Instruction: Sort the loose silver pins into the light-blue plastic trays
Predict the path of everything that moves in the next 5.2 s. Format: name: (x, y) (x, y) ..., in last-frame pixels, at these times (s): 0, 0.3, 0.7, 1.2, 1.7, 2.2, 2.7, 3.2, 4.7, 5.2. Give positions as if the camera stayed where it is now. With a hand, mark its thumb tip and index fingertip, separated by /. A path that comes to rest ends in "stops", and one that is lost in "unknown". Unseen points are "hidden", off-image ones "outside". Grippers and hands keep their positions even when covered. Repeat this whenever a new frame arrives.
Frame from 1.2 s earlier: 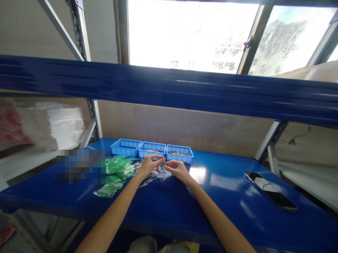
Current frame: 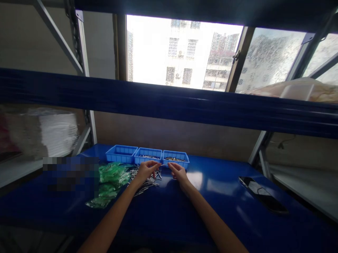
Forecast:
silver pin: (165, 165) (164, 168) (168, 169) (174, 162) (167, 163) (164, 165) (147, 156) hidden hidden hidden
left hand: (161, 164)/(160, 166) (161, 163)/(160, 169) (161, 163)/(159, 171) (156, 158)/(157, 164) (164, 166)/(164, 165) (163, 164)/(162, 166) (148, 154)/(147, 152) (145, 154)/(149, 155) (143, 154)/(148, 157) (141, 153)/(148, 156)
right hand: (168, 164)/(167, 164) (167, 166)/(166, 166) (170, 164)/(169, 164) (173, 162)/(173, 162) (170, 162)/(170, 160) (166, 165)/(165, 164) (161, 171)/(161, 168) (152, 193)/(152, 176) (154, 180)/(150, 178) (143, 197)/(138, 189)

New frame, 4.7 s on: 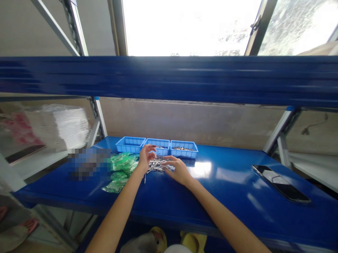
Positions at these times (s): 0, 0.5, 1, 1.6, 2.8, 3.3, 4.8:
left hand: (150, 145)/(156, 147) (148, 143)/(156, 146) (164, 154)/(163, 158) (165, 161)/(166, 161) (163, 180)/(160, 162) (169, 191)/(175, 173) (152, 188)/(155, 171)
right hand: (164, 169)/(159, 167) (154, 184)/(149, 176) (172, 165)/(172, 162) (172, 164)/(170, 163) (186, 173)/(196, 161) (184, 177)/(189, 166) (181, 188)/(174, 183)

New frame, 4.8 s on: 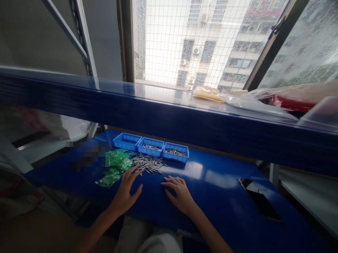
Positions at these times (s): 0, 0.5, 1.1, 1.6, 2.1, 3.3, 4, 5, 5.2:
left hand: (141, 184)/(145, 170) (158, 173)/(164, 167) (155, 160)/(159, 159) (152, 157)/(155, 156) (157, 161)/(161, 158) (151, 144)/(153, 143) (160, 153)/(162, 154) (161, 159)/(161, 161) (161, 161)/(161, 162)
right hand: (167, 188)/(162, 181) (167, 163)/(166, 162) (166, 164)/(166, 163) (167, 164)/(166, 161) (165, 165)/(164, 165) (163, 169)/(160, 166) (167, 167)/(166, 165) (163, 165)/(161, 165) (163, 165)/(161, 166)

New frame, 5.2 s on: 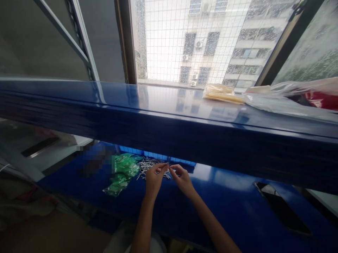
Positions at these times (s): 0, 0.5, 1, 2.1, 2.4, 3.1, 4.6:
silver pin: (169, 166) (167, 166) (170, 166) (167, 167) (170, 168) (160, 166) (160, 169)
left hand: (168, 166)/(169, 166) (167, 166)/(167, 164) (168, 167)/(168, 166) (167, 169)/(166, 168) (170, 171)/(169, 171) (163, 167)/(162, 163) (161, 171)/(163, 168)

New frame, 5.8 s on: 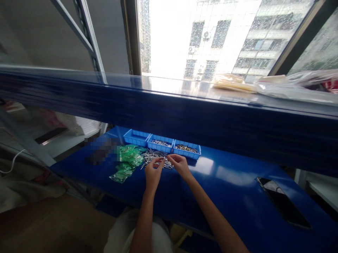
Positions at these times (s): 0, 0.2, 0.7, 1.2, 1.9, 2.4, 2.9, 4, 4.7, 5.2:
silver pin: (166, 157) (171, 151) (165, 144) hidden hidden hidden hidden hidden hidden hidden
silver pin: hidden hidden hidden hidden hidden hidden hidden hidden (164, 159) (173, 154)
right hand: (168, 156)/(166, 158) (171, 155)/(168, 155) (169, 150)/(167, 149) (175, 163)/(175, 159) (176, 156)/(176, 156) (173, 156)/(174, 158) (172, 158)/(171, 158) (172, 153)/(171, 153) (166, 160)/(166, 161) (173, 154)/(173, 155)

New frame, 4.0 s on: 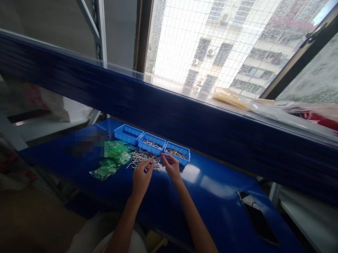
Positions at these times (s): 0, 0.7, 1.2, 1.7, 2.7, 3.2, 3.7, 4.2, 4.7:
silver pin: hidden (153, 161) (162, 157) (162, 149) hidden hidden hidden hidden hidden
left hand: (154, 163)/(154, 157) (150, 161)/(150, 163) (150, 163)/(150, 158) (150, 162)/(149, 159) (150, 164)/(151, 162) (151, 165)/(153, 163) (147, 165)/(148, 163) (151, 163)/(151, 163) (154, 168)/(154, 169)
right hand: (162, 156)/(160, 156) (154, 162)/(154, 164) (162, 158)/(162, 159) (163, 150)/(161, 150) (156, 167)/(157, 165) (158, 162)/(158, 162) (159, 161)/(158, 161) (159, 158)/(158, 159) (155, 160)/(154, 160)

